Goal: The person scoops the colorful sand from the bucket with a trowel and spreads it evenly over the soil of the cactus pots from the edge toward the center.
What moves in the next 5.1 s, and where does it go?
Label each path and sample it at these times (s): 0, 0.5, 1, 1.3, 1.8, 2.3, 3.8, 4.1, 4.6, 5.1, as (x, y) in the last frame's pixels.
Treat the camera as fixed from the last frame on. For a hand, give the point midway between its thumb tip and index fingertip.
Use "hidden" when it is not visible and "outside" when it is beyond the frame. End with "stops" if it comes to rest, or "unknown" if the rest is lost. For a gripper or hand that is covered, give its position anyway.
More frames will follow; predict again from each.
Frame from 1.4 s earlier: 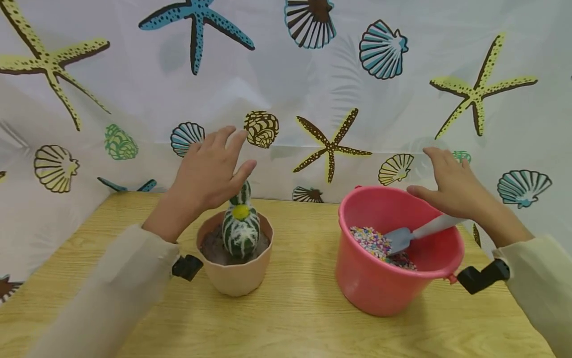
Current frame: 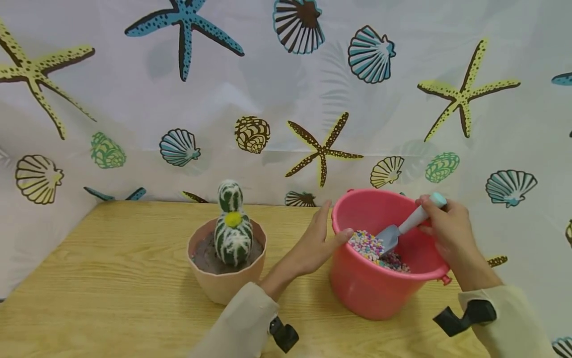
light blue plastic trowel: (400, 230) (412, 223) (412, 228) (397, 227) (386, 228) (384, 232) (395, 218) (394, 218) (396, 213) (395, 211)
left hand: (320, 209) (326, 210) (329, 218) (330, 220) unknown
right hand: (390, 196) (397, 190) (395, 197) (383, 193) (385, 193) (381, 196) (408, 190) (409, 191) (413, 189) (415, 188)

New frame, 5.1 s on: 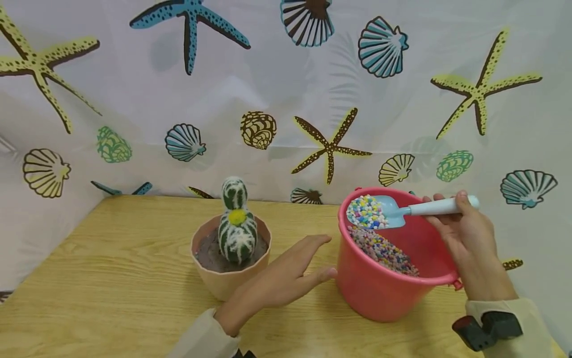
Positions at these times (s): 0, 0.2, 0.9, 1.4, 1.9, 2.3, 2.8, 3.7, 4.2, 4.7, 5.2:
light blue plastic trowel: (405, 211) (403, 209) (378, 206) (355, 207) (335, 207) (323, 208) (315, 209) (308, 218) (303, 219) (296, 219) (288, 217)
left hand: (315, 243) (307, 253) (263, 273) (220, 273) (195, 237) (204, 234) stops
right hand: (427, 187) (424, 186) (404, 184) (381, 182) (359, 183) (348, 183) (339, 184) (327, 187) (317, 187) (308, 183) (293, 179)

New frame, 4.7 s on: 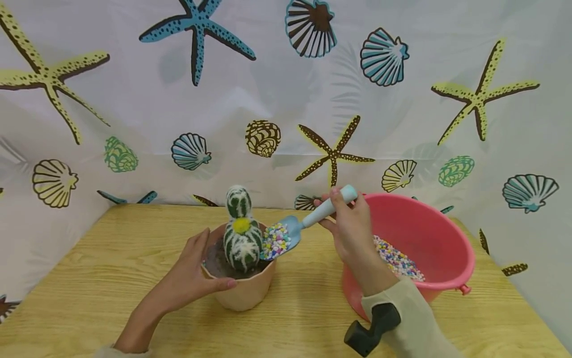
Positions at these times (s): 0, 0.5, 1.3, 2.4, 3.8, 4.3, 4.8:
light blue plastic trowel: (302, 225) (294, 223) (294, 222) (291, 223) (366, 202) (396, 199) (421, 207)
right hand: (314, 189) (299, 185) (297, 181) (295, 185) (381, 168) (415, 165) (438, 174)

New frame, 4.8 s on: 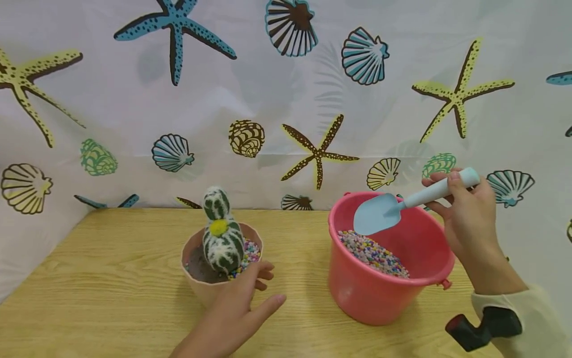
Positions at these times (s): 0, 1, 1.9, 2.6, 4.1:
light blue plastic trowel: (402, 205) (394, 227) (407, 230) (392, 225) (385, 227)
left hand: (269, 268) (306, 228) (327, 224) stops
right hand: (419, 171) (390, 189) (390, 192) (382, 188) (388, 193)

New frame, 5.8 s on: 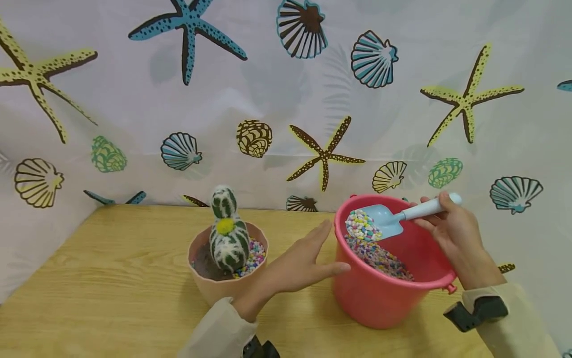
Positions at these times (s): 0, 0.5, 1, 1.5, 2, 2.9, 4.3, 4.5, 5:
light blue plastic trowel: (399, 217) (395, 215) (389, 213) (373, 212) (360, 214) (339, 215) (332, 216) (332, 215) (323, 218)
left hand: (322, 233) (305, 245) (275, 264) (236, 272) (212, 266) (205, 242) (212, 253) stops
right hand: (409, 188) (407, 187) (402, 186) (389, 184) (376, 185) (356, 185) (350, 185) (350, 185) (341, 187)

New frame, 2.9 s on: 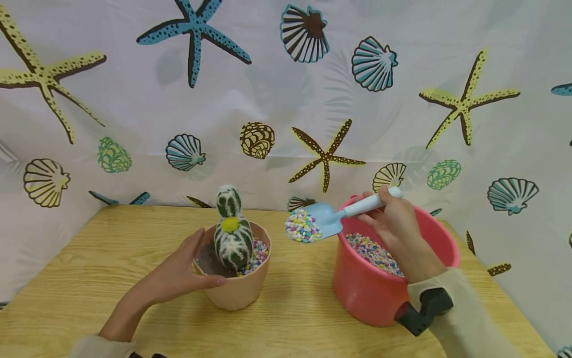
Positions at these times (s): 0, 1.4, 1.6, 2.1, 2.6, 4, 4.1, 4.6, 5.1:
light blue plastic trowel: (341, 215) (333, 216) (333, 215) (325, 218) (319, 222) (308, 225) (307, 225) (298, 227) (308, 218)
peach pot with cactus: (232, 265) (238, 266) (238, 268) (239, 268) (238, 268) (241, 267) stops
left hand: (209, 241) (216, 251) (215, 251) (213, 251) (215, 251) (216, 249) (216, 250) (216, 249) (222, 249)
right hand: (357, 185) (351, 186) (351, 186) (343, 187) (333, 189) (318, 190) (318, 190) (307, 191) (313, 185)

